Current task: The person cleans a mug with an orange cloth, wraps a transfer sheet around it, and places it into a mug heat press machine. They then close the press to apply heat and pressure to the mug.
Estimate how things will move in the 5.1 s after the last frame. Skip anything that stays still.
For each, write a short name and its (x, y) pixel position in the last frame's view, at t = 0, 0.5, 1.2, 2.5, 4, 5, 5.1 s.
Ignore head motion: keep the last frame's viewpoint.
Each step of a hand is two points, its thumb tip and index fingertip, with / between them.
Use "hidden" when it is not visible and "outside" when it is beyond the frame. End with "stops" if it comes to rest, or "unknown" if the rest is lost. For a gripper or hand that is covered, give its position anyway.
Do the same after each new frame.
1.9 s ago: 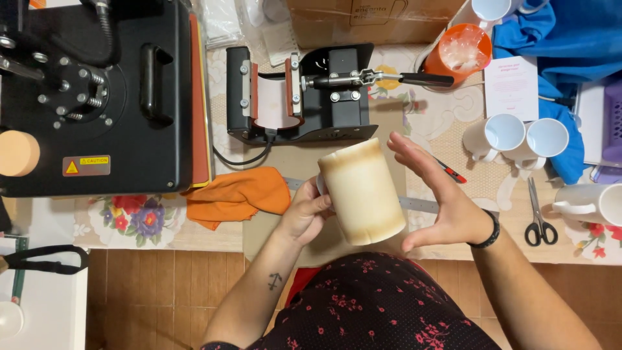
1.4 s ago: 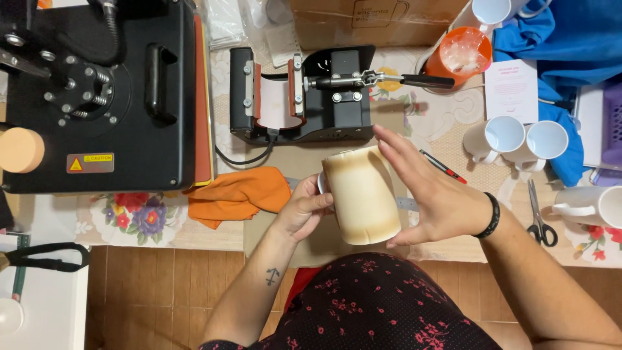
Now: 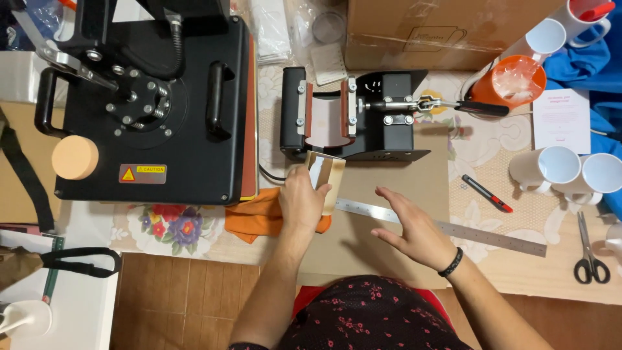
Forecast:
white mug wrapped in a cream transfer sheet: (326, 182) (328, 168) (327, 161) (326, 154) (321, 122) (325, 110) (325, 110)
left hand: (327, 186)/(308, 179) (334, 176)/(315, 168) (335, 168)/(315, 160) (334, 162)/(315, 154) (325, 127)/(311, 120) (324, 112)/(312, 101) (324, 112)/(312, 101)
right hand: (376, 232)/(380, 186) (400, 218)/(402, 176) (416, 208)/(416, 168) (417, 209)/(416, 171) (422, 200)/(422, 165) (480, 113)/(472, 118) (481, 107)/(474, 109)

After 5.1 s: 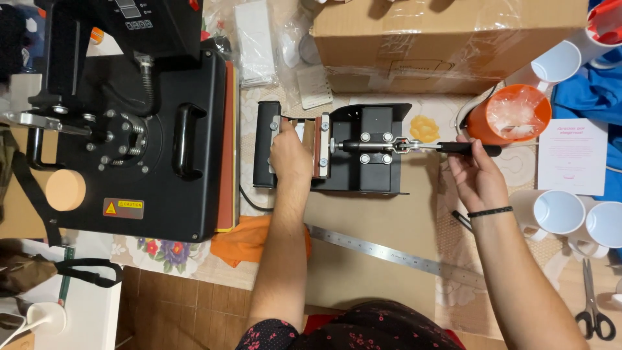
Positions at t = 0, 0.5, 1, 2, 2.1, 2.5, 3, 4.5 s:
black-handled mug press lever: (467, 149) (485, 144) (489, 142) (487, 136) (487, 135) (486, 136) (445, 129) (341, 126)
left hand: (302, 147)/(290, 135) (299, 147)/(287, 127) (300, 147)/(291, 123) (305, 141)/(302, 129) (306, 141)/(302, 129) (306, 142)/(301, 132) (303, 146)/(297, 131) (294, 135)/(291, 120)
right hand: (475, 143)/(469, 144) (482, 136)/(491, 131) (481, 134)/(504, 134) (467, 128)/(503, 123) (468, 128)/(503, 124) (465, 129)/(501, 126) (420, 126)/(454, 116) (343, 141)/(340, 129)

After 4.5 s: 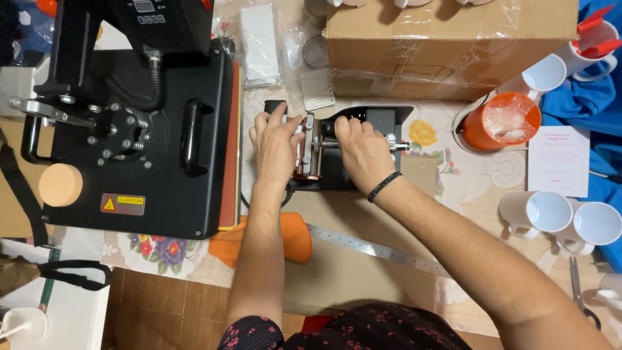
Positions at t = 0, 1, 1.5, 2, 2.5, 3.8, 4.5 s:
black-handled mug press lever: (348, 122) (354, 130) stops
left hand: (300, 132)/(298, 118) (371, 145)/(354, 133) (345, 125)/(347, 131) (345, 123)/(350, 132) (341, 123)/(347, 135) (338, 121)/(349, 134) (347, 117)/(351, 128)
right hand: (348, 138)/(346, 126) (387, 220)/(400, 190) (413, 225)/(429, 209) (410, 218)/(428, 204) stops

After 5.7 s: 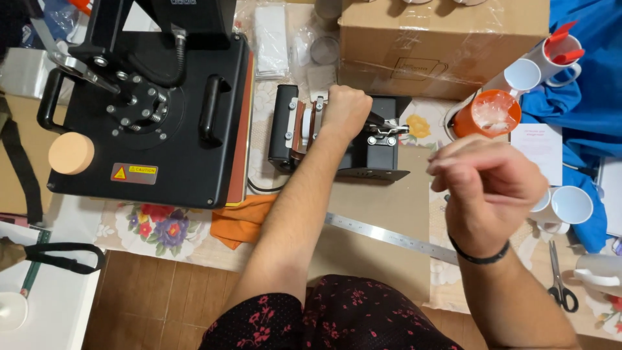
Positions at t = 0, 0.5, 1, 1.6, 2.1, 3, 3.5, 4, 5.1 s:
left hand: (349, 107)/(355, 115) (355, 105)/(356, 109) (355, 102)/(355, 102) (366, 96)/(361, 105) (363, 97)/(361, 104) stops
right hand: (459, 166)/(445, 177) (358, 140)/(360, 93) (354, 134)/(363, 80) (370, 123)/(371, 89) (367, 122)/(369, 92) stops

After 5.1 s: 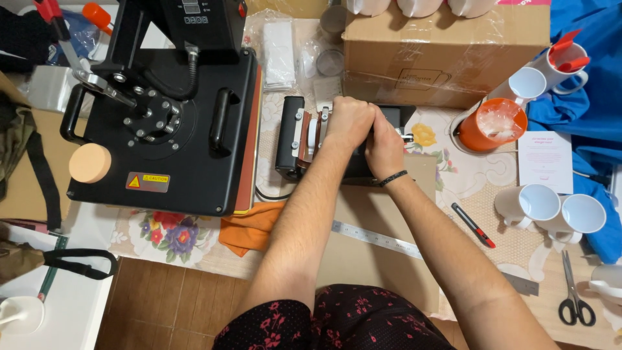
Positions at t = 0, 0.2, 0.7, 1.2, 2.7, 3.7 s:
left hand: (364, 110)/(365, 115) (364, 110)/(365, 116) (364, 110)/(363, 118) (358, 114)/(358, 122) (357, 114)/(357, 122) (351, 117)/(357, 125)
right hand: (370, 131)/(371, 104) (370, 131)/(371, 104) (368, 137)/(380, 103) (417, 198)/(436, 180) (413, 202)/(434, 182) (415, 203)/(423, 186)

